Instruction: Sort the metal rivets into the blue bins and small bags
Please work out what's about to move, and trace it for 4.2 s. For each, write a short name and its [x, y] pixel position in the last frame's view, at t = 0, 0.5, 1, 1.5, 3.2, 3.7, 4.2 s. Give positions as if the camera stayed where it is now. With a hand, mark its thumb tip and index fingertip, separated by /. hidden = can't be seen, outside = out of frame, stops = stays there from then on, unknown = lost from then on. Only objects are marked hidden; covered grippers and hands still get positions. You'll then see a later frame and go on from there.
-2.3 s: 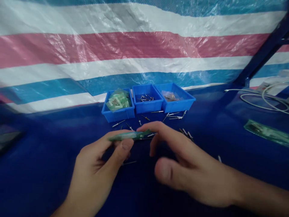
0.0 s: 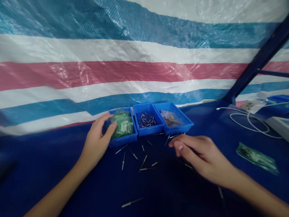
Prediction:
small green bag of rivets: [256, 158] [267, 197] outside hidden hidden [173, 100] [166, 103]
left hand: [115, 122]/[114, 116] [95, 185]/[101, 171] unknown
right hand: [173, 142]/[172, 154] [250, 165]/[239, 163] outside unknown

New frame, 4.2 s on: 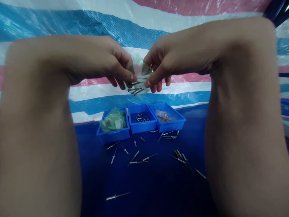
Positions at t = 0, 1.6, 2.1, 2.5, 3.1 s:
small green bag of rivets: [139, 81] [137, 86] [117, 107] [118, 115] [118, 115]
left hand: [133, 80]/[130, 79] [136, 70]/[133, 67] [115, 96]/[118, 98] unknown
right hand: [147, 84]/[149, 85] [149, 75]/[147, 80] [142, 62]/[143, 72] [142, 59]/[142, 68] [141, 35]/[144, 57]

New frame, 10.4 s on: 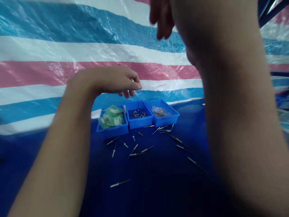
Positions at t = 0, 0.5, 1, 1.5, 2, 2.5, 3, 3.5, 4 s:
metal rivet: [196, 164] [196, 164] [160, 166] [144, 152] [146, 159] [147, 166] [147, 162] stops
left hand: [138, 89]/[137, 94] [189, 106]/[164, 122] [170, 194]/[171, 185] [141, 147]/[142, 153] [143, 154]/[141, 172] [143, 159]/[147, 163] [142, 156]/[144, 165] [140, 153]/[144, 158] [139, 155]/[141, 157]
right hand: outside/[128, 39] [209, 177]/[199, 170] [180, 185]/[179, 196] [144, 150]/[147, 157] [148, 155]/[149, 160] [148, 151]/[156, 170] [152, 154]/[161, 171] [152, 152]/[159, 168] [152, 147]/[158, 165]

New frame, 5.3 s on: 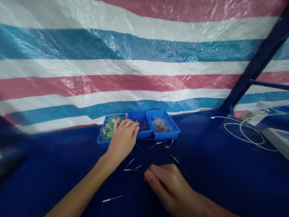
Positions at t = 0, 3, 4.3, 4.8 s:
metal rivet: [141, 166] hidden [135, 187] [134, 186]
right hand: [146, 172]/[157, 190] [140, 178]/[146, 192] [139, 186]/[146, 195] [139, 187]/[150, 199]

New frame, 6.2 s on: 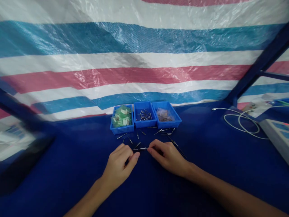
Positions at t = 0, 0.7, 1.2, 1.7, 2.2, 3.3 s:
metal rivet: [144, 148] [144, 139] hidden hidden hidden hidden
metal rivet: hidden hidden hidden [129, 165] hidden [146, 147]
left hand: [136, 151]/[131, 165] [130, 152]/[137, 153] [129, 155]/[133, 159] [127, 163]/[126, 170] [143, 150]/[144, 156] [143, 146]/[143, 159]
right hand: [149, 149]/[149, 153] [149, 139]/[151, 145] [151, 136]/[148, 136] [151, 148]/[147, 150] [145, 156]/[149, 161] [150, 147]/[153, 155]

